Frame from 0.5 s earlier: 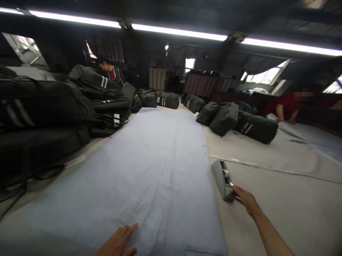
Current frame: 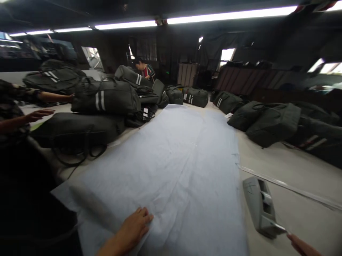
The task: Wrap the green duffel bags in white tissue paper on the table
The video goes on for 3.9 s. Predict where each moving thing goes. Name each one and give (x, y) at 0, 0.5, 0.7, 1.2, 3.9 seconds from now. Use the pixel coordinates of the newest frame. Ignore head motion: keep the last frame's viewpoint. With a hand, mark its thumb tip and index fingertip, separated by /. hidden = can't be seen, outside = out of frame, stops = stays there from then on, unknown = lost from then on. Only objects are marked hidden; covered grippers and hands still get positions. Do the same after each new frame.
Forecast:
left hand: (144, 228)/(153, 222) (145, 231)/(154, 223) (146, 231)/(153, 224) (146, 230)/(151, 225) (154, 247)/(156, 213)

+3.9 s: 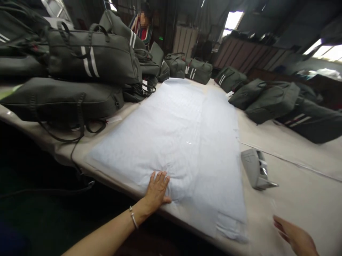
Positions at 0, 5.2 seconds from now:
green duffel bag: (273, 102) (238, 113)
left hand: (173, 201)/(171, 178) (190, 173)/(184, 165)
right hand: (274, 208)/(271, 217) (272, 102)/(275, 95)

